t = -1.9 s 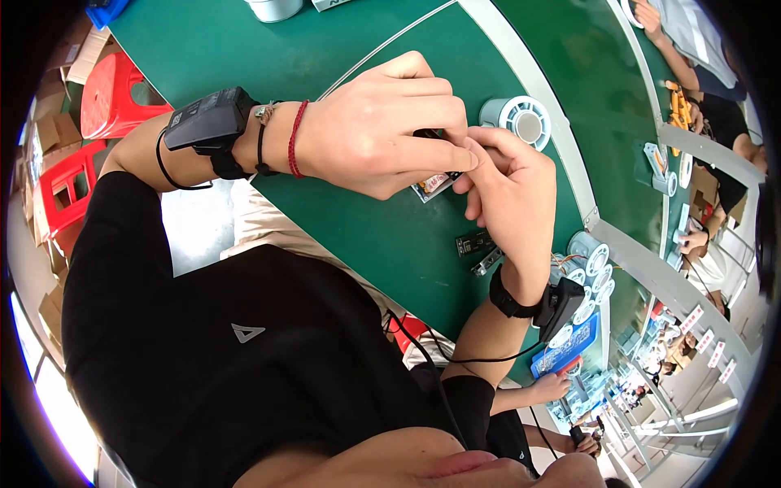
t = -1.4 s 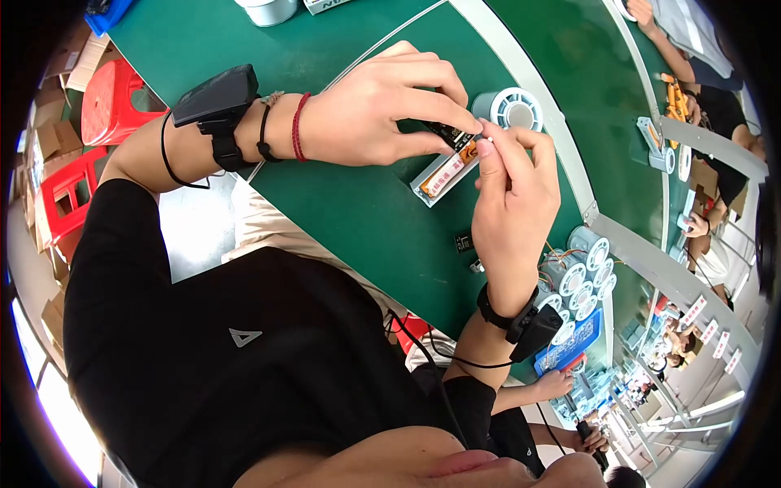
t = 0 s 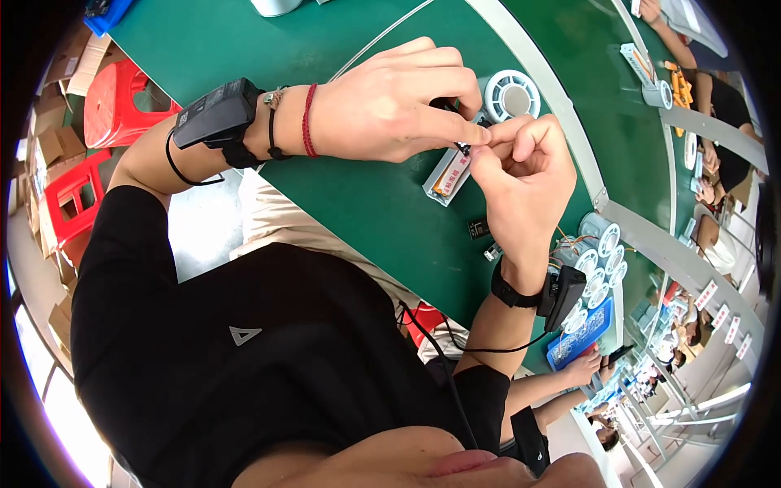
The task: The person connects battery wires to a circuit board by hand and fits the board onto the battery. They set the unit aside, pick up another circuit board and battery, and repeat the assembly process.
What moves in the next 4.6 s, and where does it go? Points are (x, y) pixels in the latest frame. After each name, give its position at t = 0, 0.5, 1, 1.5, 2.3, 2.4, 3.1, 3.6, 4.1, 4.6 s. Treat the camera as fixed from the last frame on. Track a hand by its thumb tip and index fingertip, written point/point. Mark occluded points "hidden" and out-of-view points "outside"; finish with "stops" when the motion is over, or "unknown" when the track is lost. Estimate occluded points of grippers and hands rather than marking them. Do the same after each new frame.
light blue handheld fan with battery: (481, 137) (481, 137) (481, 137) (485, 135) (536, 70) (582, 38) (579, 11) hidden hidden hidden
black circuit board: (454, 120) (462, 142) (444, 132) (457, 179) (527, 114) (575, 62) (569, 21) hidden hidden hidden
light blue handheld fan with battery: hidden hidden hidden hidden outside outside outside (520, 135) (512, 136) (512, 136)
black circuit board: hidden hidden hidden hidden hidden hidden (557, 172) (490, 196) (511, 79) (473, 113)
left hand: (443, 132)/(481, 136) (473, 153)/(495, 125) (471, 148)/(474, 122) (472, 136)/(469, 123) (438, 7)/outside outside outside (505, 173)/(516, 133) (508, 88)/(512, 81) (495, 107)/(498, 113)
right hand: (475, 142)/(510, 139) (488, 146)/(493, 134) (491, 152)/(494, 136) (499, 141)/(506, 131) (531, 68)/(552, 91) (572, 36)/(585, 63) (553, 169)/(572, 158) (523, 180)/(539, 165) (496, 156)/(498, 136) (486, 160)/(485, 149)

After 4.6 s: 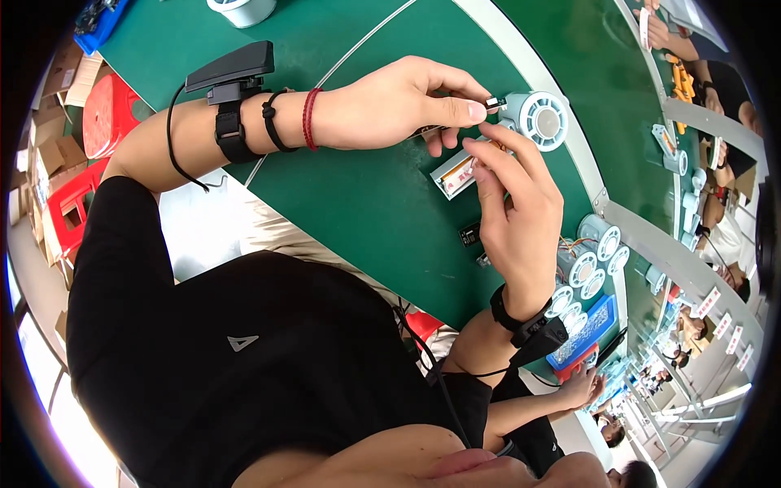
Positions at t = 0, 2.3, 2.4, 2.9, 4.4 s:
black circuit board: (461, 118) (476, 114) (475, 115) (477, 122) (464, 129)
left hand: (483, 112)/(489, 117) (477, 126)/(492, 112) (475, 130)/(493, 114) (473, 136)/(493, 120) (461, 149)/(500, 129)
right hand: (477, 167)/(475, 155) (495, 183)/(499, 169) (491, 186)/(496, 171) (474, 193)/(480, 172) (504, 157)/(515, 143)

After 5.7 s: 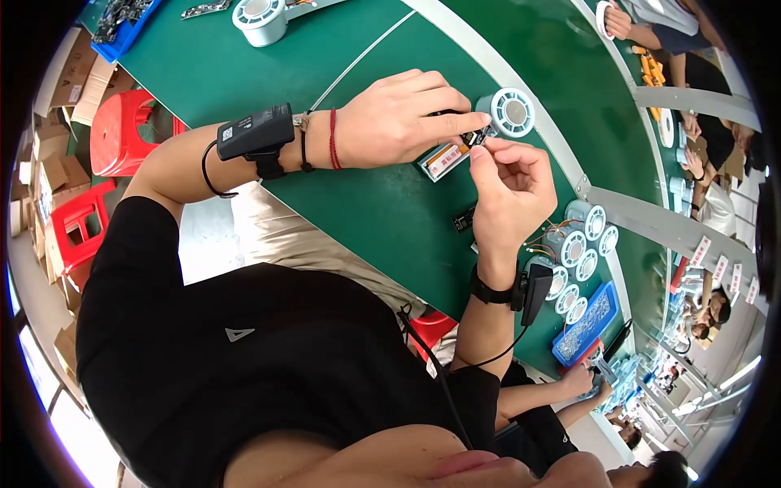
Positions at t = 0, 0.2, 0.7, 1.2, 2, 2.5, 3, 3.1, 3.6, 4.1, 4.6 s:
light blue handheld fan with battery: (478, 134) (478, 134) (478, 134) (478, 134) (478, 134) (478, 134) (478, 134) (478, 134) (478, 134) (489, 136) (498, 128)
black circuit board: (459, 128) (450, 115) (453, 106) (476, 121) (477, 123) (477, 132) (361, 84) (331, 122) (459, 157) (477, 194) (493, 162)
left hand: (450, 138)/(483, 118) (449, 130)/(481, 109) (439, 134)/(469, 118) (442, 137)/(473, 123) (437, 136)/(477, 131) (458, 146)/(470, 133) (475, 143)/(466, 151) (478, 150)/(465, 158) (466, 132)/(463, 135) (481, 135)/(475, 133) (483, 151)/(457, 145)
right hand: (477, 148)/(495, 144) (508, 151)/(521, 145) (484, 158)/(487, 137) (480, 142)/(485, 133) (478, 151)/(494, 146) (477, 145)/(482, 139) (491, 147)/(495, 135) (493, 151)/(497, 140) (477, 142)/(483, 137) (493, 141)/(498, 134) (491, 145)/(495, 144)

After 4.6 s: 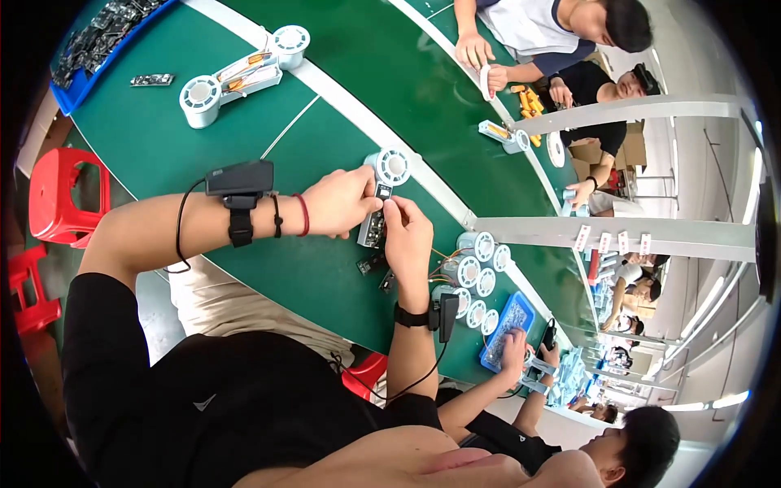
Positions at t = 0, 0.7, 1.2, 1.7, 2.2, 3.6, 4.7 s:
light blue handheld fan with battery: (382, 193) (436, 104) (397, 44) outside stops
black circuit board: (375, 220) (434, 119) (400, 62) (381, 38) stops
light blue handheld fan with battery: (225, 93) (225, 93) (225, 93) (225, 93) (225, 93) (235, 106) (308, 161)
black circuit board: hidden hidden hidden hidden hidden (441, 213) (258, 193)
handful of black circuit boards: (98, 37) (98, 37) (131, 17) (127, 14) (109, 33) (372, 215) (372, 215)
left hand: (377, 210)/(355, 209) (120, 17)/(104, 40) (139, 14)/(122, 33) (144, 10)/(137, 25) (115, 21)/(106, 32) (230, 122)/(249, 101) (252, 180)/(257, 163)
right hand: (383, 204)/(387, 202) (452, 117)/(463, 121) (417, 131)/(429, 130) (393, 134)/(402, 129) (399, 128)/(407, 124) (443, 219)/(452, 206) (287, 207)/(288, 200)

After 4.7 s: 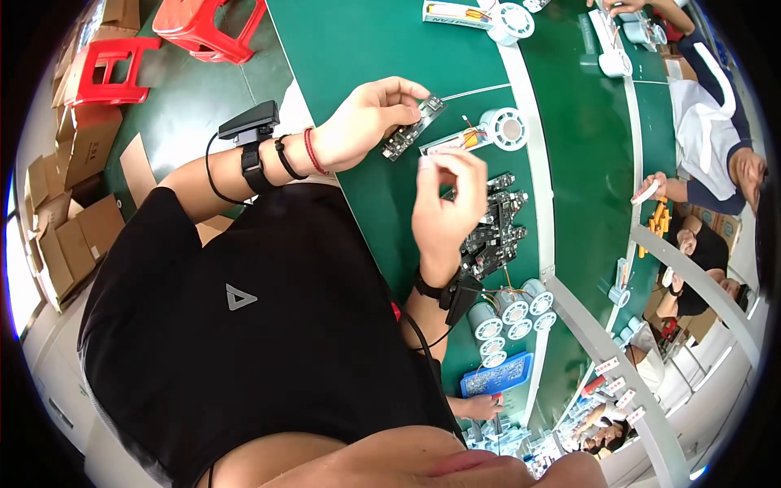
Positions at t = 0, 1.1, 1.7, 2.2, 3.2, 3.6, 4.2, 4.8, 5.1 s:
black circuit board: (412, 128) (437, 128) (438, 130) (432, 143) (435, 138) (435, 139) (439, 138) (434, 135) (430, 127)
left hand: (416, 115)/(428, 103) (443, 131)/(458, 118) (444, 135)/(455, 127) (440, 156)/(456, 135) (440, 153)/(459, 131) (437, 152)/(459, 134) (443, 154)/(465, 138) (427, 150)/(454, 140) (425, 142)/(452, 134)
right hand: (431, 159)/(436, 156) (459, 134)/(466, 129) (459, 148)/(469, 133) (475, 159)/(487, 150) (454, 157)/(464, 147) (459, 150)/(468, 141) (462, 152)/(474, 143) (466, 143)/(468, 134) (459, 136)/(454, 134)

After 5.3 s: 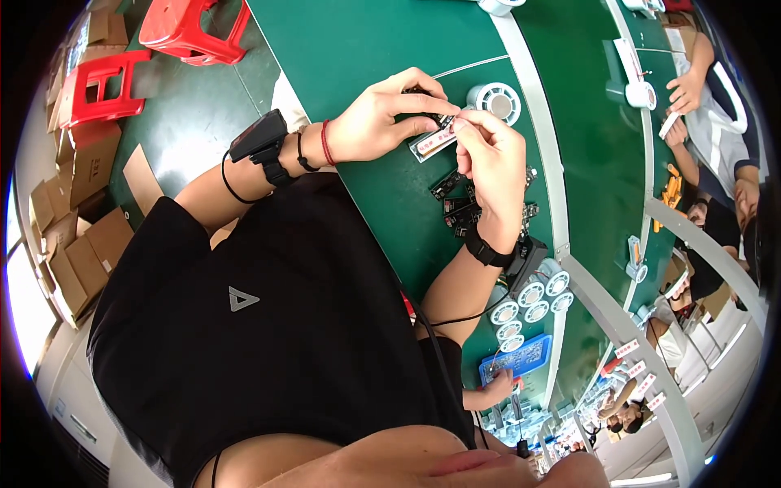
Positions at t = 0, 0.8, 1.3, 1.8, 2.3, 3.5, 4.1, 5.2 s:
light blue handheld fan with battery: (467, 121) (467, 121) (467, 121) (467, 121) (467, 121) (481, 122) (613, 127) (613, 127)
black circuit board: (430, 107) (439, 117) (449, 126) (448, 131) (449, 135) (467, 149) (604, 141) (604, 141)
light blue handheld fan with battery: outside outside outside outside outside outside (461, 82) (454, 118)
left hand: (427, 126)/(453, 113) (427, 124)/(463, 129) (456, 135)/(469, 120) (462, 136)/(463, 125) (464, 136)/(465, 122) (472, 129)/(456, 113) (425, 104)/(412, 83) (408, 105)/(417, 86)
right hand: (458, 119)/(450, 118) (453, 133)/(451, 122) (465, 134)/(466, 126) (472, 139)/(477, 131) (475, 136)/(478, 131) (465, 146)/(485, 153) (503, 167)/(502, 146) (437, 145)/(442, 126)

